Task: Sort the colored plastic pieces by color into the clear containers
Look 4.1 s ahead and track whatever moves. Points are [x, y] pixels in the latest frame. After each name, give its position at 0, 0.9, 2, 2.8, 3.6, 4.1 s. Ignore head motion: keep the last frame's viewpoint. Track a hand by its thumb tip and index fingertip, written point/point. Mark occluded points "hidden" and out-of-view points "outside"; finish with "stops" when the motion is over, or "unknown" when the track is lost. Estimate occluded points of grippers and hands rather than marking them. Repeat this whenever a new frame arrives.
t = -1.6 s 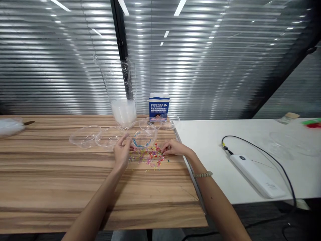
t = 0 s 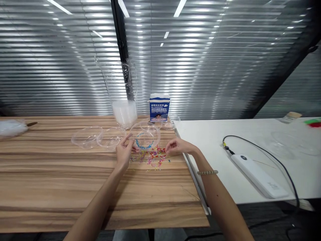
right hand: [166, 151]/[165, 150] [165, 141]/[165, 142] [156, 153]/[154, 155] [159, 144]/[158, 145] [162, 137]/[161, 138] [159, 139]/[156, 140]

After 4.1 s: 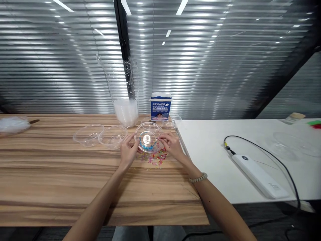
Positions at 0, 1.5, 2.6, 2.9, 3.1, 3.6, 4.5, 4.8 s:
left hand: [141, 140]/[138, 133] [134, 138]/[130, 131] [139, 140]/[136, 134] [140, 140]/[137, 134] [137, 140]/[135, 134] [137, 139]/[133, 133] [136, 138]/[133, 133] [141, 141]/[139, 134]
right hand: [160, 139]/[157, 140] [165, 148]/[161, 147] [167, 133]/[165, 134] [164, 135]/[162, 135] [166, 141]/[164, 141] [166, 147]/[165, 147] [167, 142]/[166, 144] [169, 132]/[168, 133]

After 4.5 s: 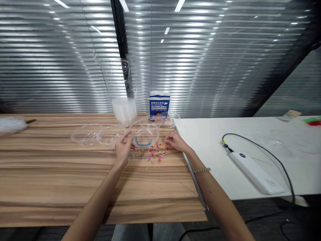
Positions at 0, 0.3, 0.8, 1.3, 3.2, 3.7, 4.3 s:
clear plastic bowl with blue pieces: [144, 134] [151, 141] [153, 142] [155, 139] hidden [67, 154] [78, 145]
left hand: [135, 137]/[132, 132] [140, 140]/[138, 133] [144, 141]/[141, 134] [146, 142]/[144, 131] unknown
right hand: [166, 141]/[165, 143] [168, 131]/[167, 131] [164, 133]/[163, 129] [165, 133]/[162, 128] [169, 131]/[165, 126] stops

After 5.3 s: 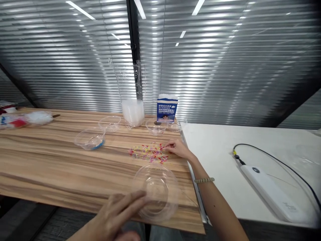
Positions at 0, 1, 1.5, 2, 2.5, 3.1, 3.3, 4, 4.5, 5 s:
small red plastic piece: hidden hidden hidden [140, 150] [143, 191] stops
left hand: [137, 235]/[146, 199] [133, 151]/[133, 153] [133, 153]/[133, 154] [139, 151]/[140, 153] [133, 152]/[133, 153] [132, 153]/[134, 156] [133, 153]/[134, 156] [131, 153]/[133, 155] stops
right hand: [163, 148]/[163, 149] [164, 142]/[163, 144] stops

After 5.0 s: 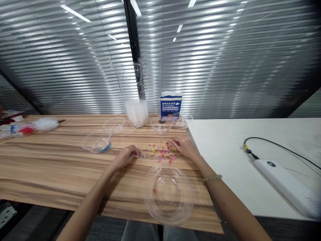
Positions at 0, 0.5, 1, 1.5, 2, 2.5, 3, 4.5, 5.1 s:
small red plastic piece: hidden [159, 169] [167, 189] stops
small red plastic piece: hidden hidden hidden hidden hidden hidden [143, 149] [173, 205] [173, 205]
left hand: [138, 155]/[138, 156] [161, 167]/[158, 169] [140, 150]/[137, 149] [139, 150]/[140, 151] [138, 149]/[138, 150] [138, 151]/[140, 151] [144, 149]/[143, 151] [152, 144]/[154, 145] [152, 144]/[155, 146]

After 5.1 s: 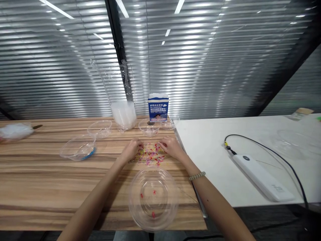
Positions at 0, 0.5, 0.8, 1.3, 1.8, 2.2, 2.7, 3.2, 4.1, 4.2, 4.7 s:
small red plastic piece: hidden [145, 146] [150, 176] [143, 189] stops
small red plastic piece: hidden hidden hidden hidden hidden hidden [154, 165] [154, 182] stops
left hand: [140, 147]/[143, 149] [145, 147]/[145, 149] [152, 178]/[150, 178] [152, 176]/[152, 175] [147, 173]/[150, 167] [149, 154]/[150, 155] [149, 158]/[152, 158] [151, 158]/[152, 160] [153, 165]/[153, 166] [152, 156]/[152, 158] [147, 152]/[148, 154]
right hand: [160, 143]/[159, 146] [160, 144]/[159, 146] [156, 154]/[156, 154] [158, 160]/[155, 162] [159, 160]/[157, 162] [159, 160]/[156, 161] [154, 167]/[154, 166] [154, 172]/[151, 170] [153, 159]/[151, 161] stops

